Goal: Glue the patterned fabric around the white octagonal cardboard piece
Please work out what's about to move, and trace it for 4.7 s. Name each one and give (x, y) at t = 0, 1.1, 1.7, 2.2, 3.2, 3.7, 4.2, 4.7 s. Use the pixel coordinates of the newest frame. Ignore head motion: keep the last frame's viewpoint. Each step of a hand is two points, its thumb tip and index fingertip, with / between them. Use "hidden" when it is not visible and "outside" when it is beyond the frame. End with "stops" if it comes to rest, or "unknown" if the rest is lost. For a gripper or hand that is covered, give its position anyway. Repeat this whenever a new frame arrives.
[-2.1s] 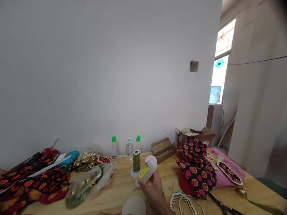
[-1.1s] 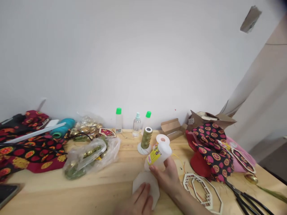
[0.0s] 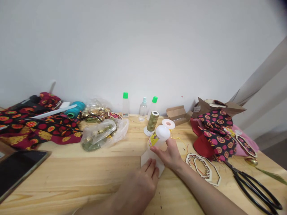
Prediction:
white glue bottle with yellow label: (158, 137) (160, 135) (159, 136) (162, 134) (156, 140) (164, 132) (163, 133) (161, 134)
right hand: (151, 146)/(153, 137) (153, 143)/(156, 138) (151, 145)/(155, 134) (153, 144)/(157, 135) (147, 150)/(151, 142) (156, 139)/(161, 132) (155, 142)/(159, 134) (153, 144)/(158, 136)

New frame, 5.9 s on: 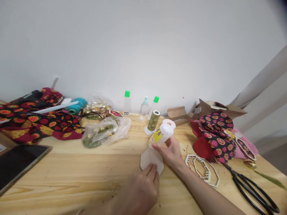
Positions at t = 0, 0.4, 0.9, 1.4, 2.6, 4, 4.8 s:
white glue bottle with yellow label: (161, 134) (161, 135) (161, 135) (160, 134) (161, 134) (171, 133) (165, 138)
right hand: (153, 144)/(157, 137) (152, 143)/(157, 136) (152, 143)/(157, 137) (152, 143)/(156, 134) (152, 143)/(156, 137) (170, 131)/(167, 125) (156, 141)/(157, 139)

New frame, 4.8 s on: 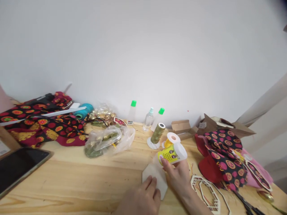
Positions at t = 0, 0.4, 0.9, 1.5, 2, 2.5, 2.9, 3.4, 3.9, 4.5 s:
white glue bottle with yellow label: (171, 155) (169, 154) (170, 149) (168, 149) (166, 148) (167, 149) (166, 148) (164, 149) (166, 149) (169, 149)
left hand: (156, 195)/(157, 191) (156, 196)/(156, 192) (154, 191)/(154, 190) (149, 188)/(155, 187) (143, 190)/(155, 188) (142, 191)/(156, 189) (143, 191)/(156, 188) (140, 192)/(155, 188) (139, 193)/(155, 189) (137, 194)/(156, 189)
right hand: (162, 157)/(162, 154) (160, 155)/(162, 150) (163, 149)/(167, 145) (160, 154)/(166, 145) (158, 153)/(165, 147) (159, 153)/(166, 148) (158, 154)/(164, 147) (156, 155)/(164, 148) (158, 154)/(165, 146) (160, 153)/(167, 147)

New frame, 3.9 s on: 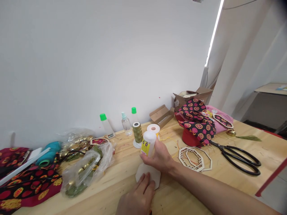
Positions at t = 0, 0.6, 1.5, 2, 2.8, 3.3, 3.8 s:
right hand: (141, 154)/(146, 143) (142, 152)/(147, 143) (143, 151)/(148, 142) (143, 151)/(148, 142) (143, 150)/(148, 142) stops

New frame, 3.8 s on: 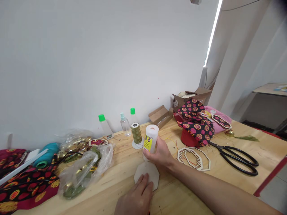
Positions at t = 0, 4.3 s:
white glue bottle with yellow label: (150, 141) (160, 140)
white octagonal cardboard piece: (147, 177) (141, 179)
left hand: (138, 196)/(151, 184) (125, 183)/(127, 195)
right hand: (143, 150)/(148, 142) (153, 141)/(156, 138)

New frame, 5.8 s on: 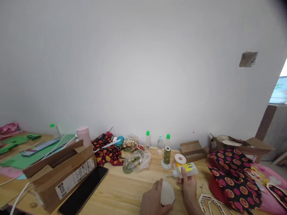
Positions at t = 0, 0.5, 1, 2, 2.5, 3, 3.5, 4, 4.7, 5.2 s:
white glue bottle with yellow label: (185, 171) (173, 165) (167, 166) (165, 163) (171, 164) (166, 164) stops
white octagonal cardboard piece: (165, 193) (153, 191) (154, 189) stops
left hand: (166, 208)/(160, 179) (150, 201)/(150, 187) (156, 205)/(156, 195) (158, 208)/(157, 196) stops
right hand: (180, 166)/(182, 169) (166, 164)/(169, 161) (161, 166)/(164, 164) (160, 164)/(163, 163) (169, 161)/(169, 158) (160, 167)/(164, 161) (158, 167)/(161, 161) (158, 169)/(161, 164) (159, 168)/(162, 161) (159, 169)/(162, 164)

